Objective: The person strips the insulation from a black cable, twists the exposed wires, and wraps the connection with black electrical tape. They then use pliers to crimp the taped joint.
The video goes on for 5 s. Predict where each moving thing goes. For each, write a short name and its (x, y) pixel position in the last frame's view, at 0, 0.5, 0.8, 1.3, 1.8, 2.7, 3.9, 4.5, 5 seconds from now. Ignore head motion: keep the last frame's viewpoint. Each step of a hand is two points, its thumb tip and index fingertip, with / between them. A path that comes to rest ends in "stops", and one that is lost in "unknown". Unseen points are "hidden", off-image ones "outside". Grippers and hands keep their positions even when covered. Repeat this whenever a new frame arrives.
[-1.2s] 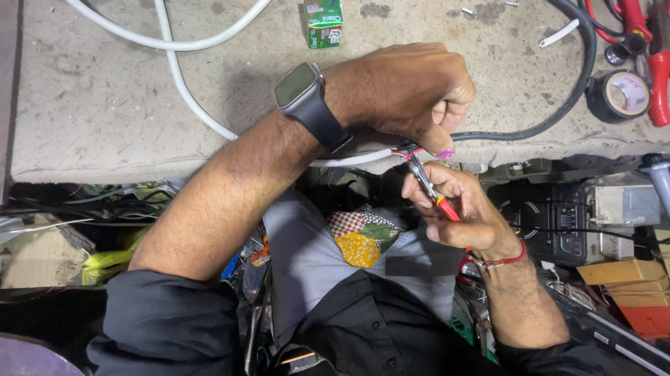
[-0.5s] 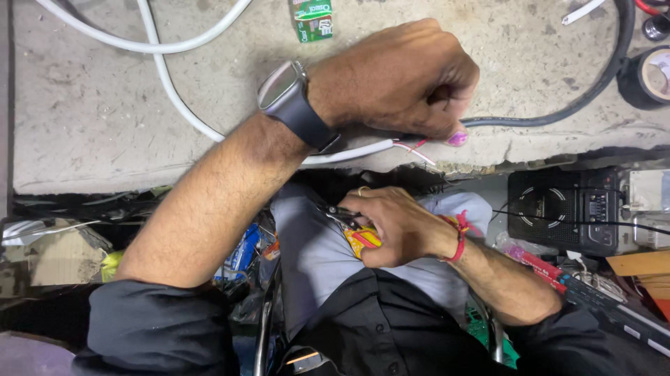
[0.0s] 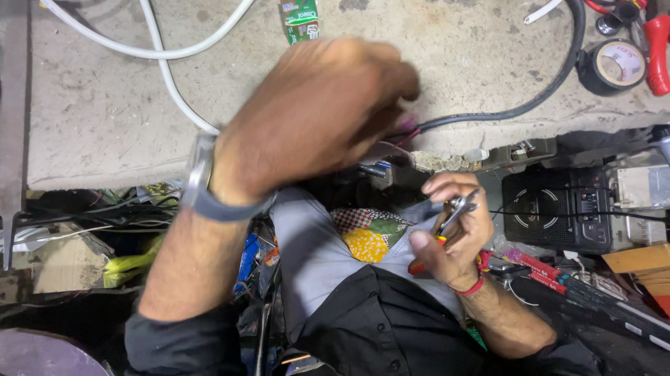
red and yellow wire stripper: (444, 230) (432, 175) (426, 197) (458, 161) (454, 151) (458, 182) (426, 186) (423, 184) (439, 182)
white cable: (178, 99) (180, 105) (179, 104) (182, 105) (181, 103) (185, 106) (184, 104) (187, 105) (191, 107)
left hand: (404, 121)/(390, 103) (378, 158)/(377, 134) (375, 154)/(377, 138) (369, 153)/(390, 132) (392, 172)/(383, 146) (388, 157)/(388, 137) (392, 156)/(390, 135) (393, 154)/(390, 137) (390, 164)/(391, 139)
right hand: (413, 229)/(436, 196) (408, 159)/(433, 153) (400, 177)/(429, 177) (428, 150)/(452, 147) (427, 135)/(452, 132) (427, 170)/(456, 161) (407, 224)/(436, 153) (410, 225)/(426, 144) (449, 240)/(414, 175)

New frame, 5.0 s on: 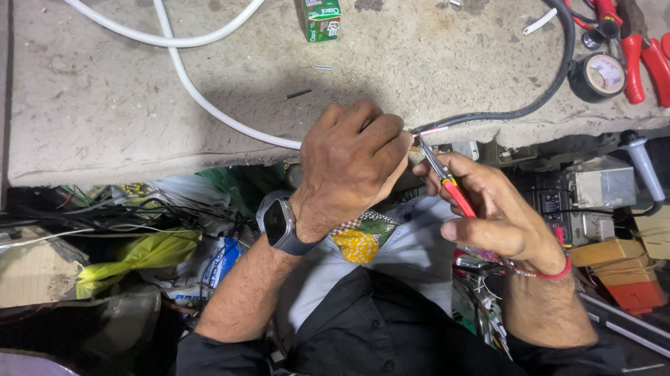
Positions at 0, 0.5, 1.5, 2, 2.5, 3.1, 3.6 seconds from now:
red and yellow wire stripper: (446, 180) (440, 179) (438, 170) (436, 164) (447, 207) (425, 190) (417, 176)
white cable: (199, 99) (201, 100) (191, 87) (186, 82) (201, 90) (192, 84) (190, 81)
left hand: (401, 162)/(406, 138) (405, 155)/(404, 136) (443, 112)/(437, 109) (443, 95)/(440, 95) (447, 45)/(449, 38) (398, 127)/(396, 120) (382, 144)/(396, 119)
right hand: (457, 236)/(419, 174) (438, 224)/(428, 160) (440, 221)/(418, 150) (434, 209)/(421, 145) (443, 255)/(430, 187) (407, 224)/(430, 159) (394, 211)/(424, 153)

